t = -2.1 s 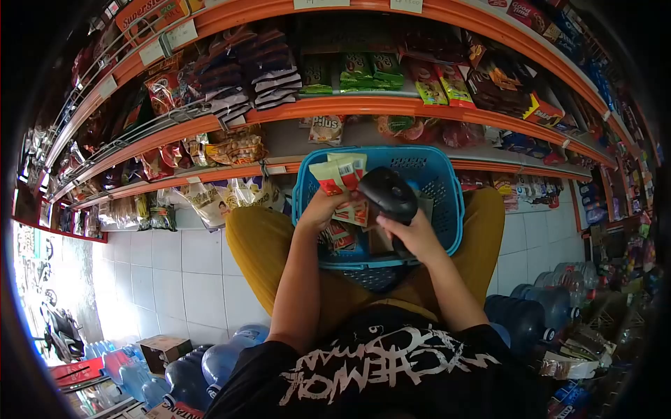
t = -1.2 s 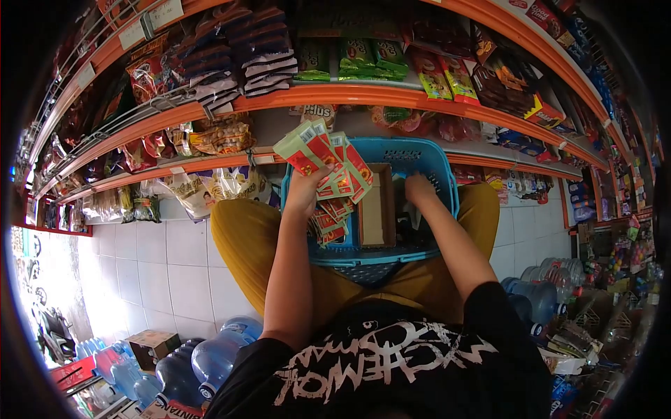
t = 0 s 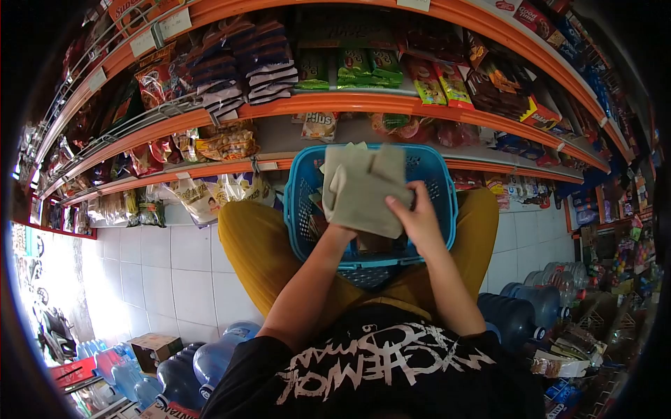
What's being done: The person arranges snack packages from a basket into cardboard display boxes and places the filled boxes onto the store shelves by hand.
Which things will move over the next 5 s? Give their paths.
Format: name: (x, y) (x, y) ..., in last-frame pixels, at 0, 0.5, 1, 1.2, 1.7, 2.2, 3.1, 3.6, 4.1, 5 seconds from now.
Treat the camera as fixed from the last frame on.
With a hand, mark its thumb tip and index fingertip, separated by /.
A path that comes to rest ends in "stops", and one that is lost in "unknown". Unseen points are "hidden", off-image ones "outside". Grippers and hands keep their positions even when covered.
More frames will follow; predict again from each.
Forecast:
grey-green cloth: (366, 189) (356, 197) (343, 203) (332, 207) (355, 201) (339, 197) (324, 192) (325, 190) (335, 182) (316, 213)
bunch of red and green snack packets: (360, 147) (398, 187) hidden hidden hidden hidden hidden hidden (389, 183) (347, 172)
right hand: (390, 197)/(402, 186) (368, 220)/(374, 199) (333, 261)/(338, 247) (332, 262)/(337, 239) (343, 263)/(341, 248) (344, 233)/(336, 209) (323, 253)/(315, 227) (326, 245)/(322, 230) (343, 190)/(338, 179) (324, 253)/(327, 237)

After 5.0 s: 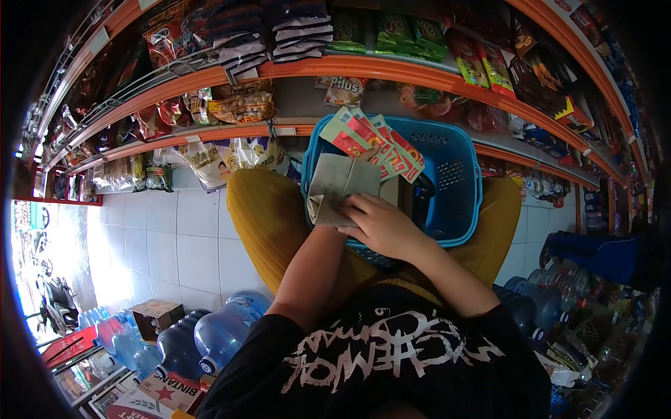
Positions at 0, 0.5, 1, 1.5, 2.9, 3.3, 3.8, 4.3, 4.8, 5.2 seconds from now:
grey-green cloth: (343, 189) (345, 187) (410, 171) (445, 126) (445, 144) (405, 203) (372, 209) (443, 167) stops
bunch of red and green snack packets: (373, 145) (382, 141) (373, 130) (411, 174) (423, 190) (399, 159) (391, 164) (397, 178) (416, 164) (400, 161)
left hand: (360, 170)/(370, 158) (381, 146)/(386, 137) (379, 153)/(385, 144) (416, 183)/(419, 171) (403, 180)/(422, 169) (384, 164)/(390, 145) (384, 158)/(383, 144) (389, 175)/(397, 160) (415, 174)/(410, 165) (398, 157)/(402, 150)
right hand: (346, 231)/(350, 213) (357, 179)/(361, 159) (412, 188)/(425, 167) (452, 119)/(463, 117) (458, 160)/(465, 157) (415, 210)/(421, 202) (384, 229)/(385, 216) (455, 162)/(447, 156) (433, 167)/(436, 157) (455, 157)/(452, 148)

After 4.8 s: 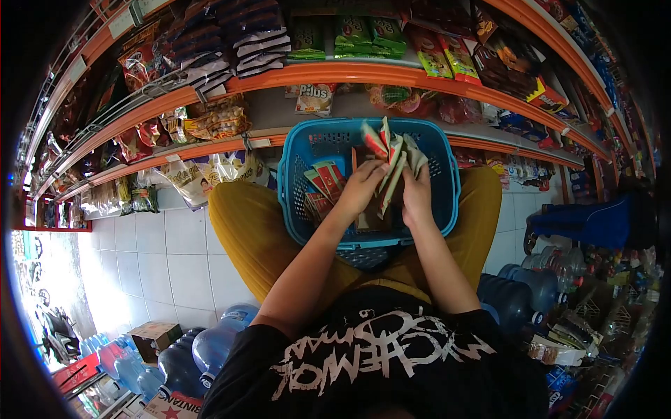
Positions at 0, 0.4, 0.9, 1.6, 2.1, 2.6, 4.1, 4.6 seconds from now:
grey-green cloth: (415, 158) (411, 160) (415, 171) (415, 182) (414, 194) stops
bunch of red and green snack packets: (388, 162) (371, 161) (356, 150) (377, 205) (365, 202) (387, 153) stops
left hand: (387, 172)/(383, 164) (368, 157)/(372, 150) (345, 150)/(349, 138) (369, 198)/(380, 190) (360, 176)/(366, 169) (381, 167)/(391, 171) (391, 189)/(372, 151) (392, 191)/(378, 148)
right hand: (405, 163)/(408, 153) (425, 150)/(422, 142) (421, 161)/(427, 150) (408, 158)/(402, 137) (382, 182)/(368, 189) (396, 153)/(389, 153) (367, 175)/(413, 133) (370, 175)/(395, 139)

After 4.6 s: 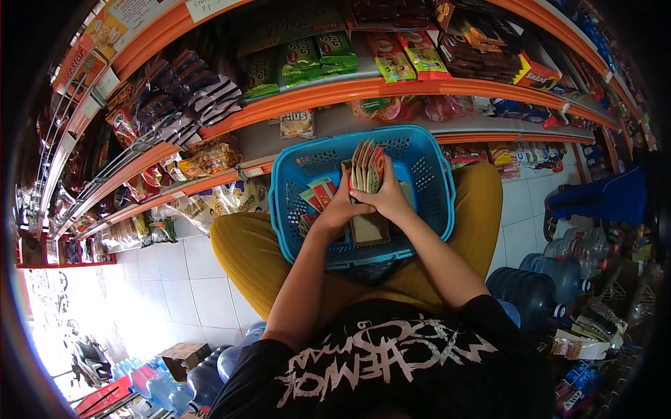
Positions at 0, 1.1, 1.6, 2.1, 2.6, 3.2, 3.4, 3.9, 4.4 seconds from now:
bunch of red and green snack packets: (367, 169) (371, 209) (367, 197) (369, 190) (360, 181) (365, 170) (365, 168) (361, 166) (363, 172)
left hand: (375, 208)/(359, 165) (365, 194)/(377, 198) (348, 189)/(368, 191) (344, 191)/(371, 209) (378, 211)/(374, 220) (286, 183)/(296, 179) (255, 173)/(262, 164) (240, 171)/(246, 162) (245, 167)/(254, 160)
right hand: (352, 194)/(374, 152) (391, 215)/(365, 185) (384, 187)/(373, 176) (372, 179)/(365, 169) (367, 167)/(358, 159) (364, 203)/(363, 198) (364, 199)/(364, 194) (356, 200)/(359, 194) (312, 236)/(316, 216)

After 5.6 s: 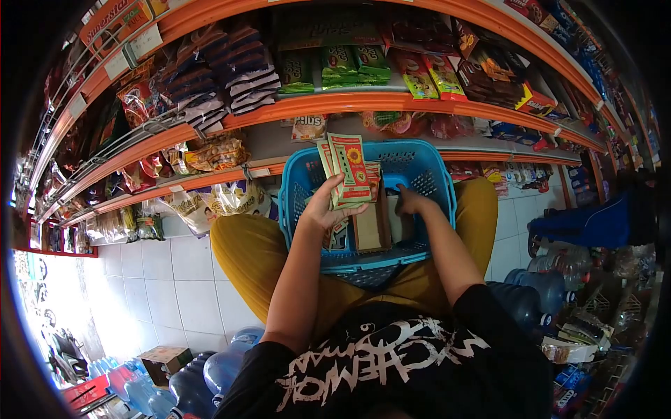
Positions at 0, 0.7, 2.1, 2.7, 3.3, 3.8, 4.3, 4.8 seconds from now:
black barcode scanner: hidden hidden (396, 222) (396, 222) (396, 222) (396, 208) (397, 201) (399, 191)
grey-green cloth: (402, 218) (397, 216) (376, 179) (396, 183) (389, 186) (384, 211) (393, 233) (393, 233)
bunch of red and green snack packets: (346, 171) (330, 164) (352, 212) (364, 185) (337, 171) (304, 176) (311, 186) (311, 183)
left hand: (339, 172)/(352, 171) (335, 169)/(337, 166) (363, 202)/(367, 183) (371, 193)/(367, 177) (327, 168)/(337, 162) (294, 166)/(309, 158) (301, 169)/(333, 163) (299, 169)/(320, 162)
right hand: (398, 212)/(398, 187) (397, 217)/(404, 205) (387, 179)/(392, 159) (394, 186)/(396, 167) (394, 192)/(395, 171) (390, 203)/(395, 182) (392, 210)/(399, 220) (394, 204)/(401, 197)

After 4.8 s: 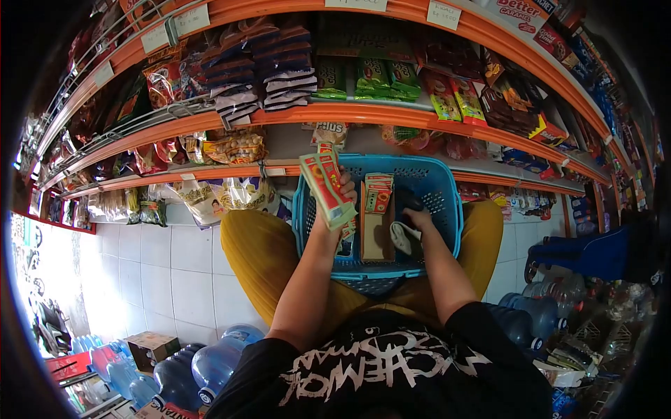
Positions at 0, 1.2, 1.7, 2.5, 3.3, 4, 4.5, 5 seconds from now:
black barcode scanner: (409, 205) (417, 178) hidden hidden hidden hidden hidden (402, 207)
bunch of red and green snack packets: (328, 188) (341, 179) (390, 194) (407, 197) (399, 195) (386, 204) (378, 207) (378, 201)
left hand: (319, 173)/(341, 168) (327, 173)/(342, 169) (386, 193)/(394, 187) (405, 223)/(404, 206) (385, 221)/(379, 209) (377, 231)/(368, 217) (352, 210)/(348, 192) (300, 168)/(304, 159)
right hand: (403, 217)/(410, 211) (411, 190)/(423, 178) (415, 210)/(429, 191) (419, 184)/(426, 163) (384, 201)/(410, 174) (387, 207)/(390, 182) (386, 205)/(385, 196) (344, 217)/(351, 207)

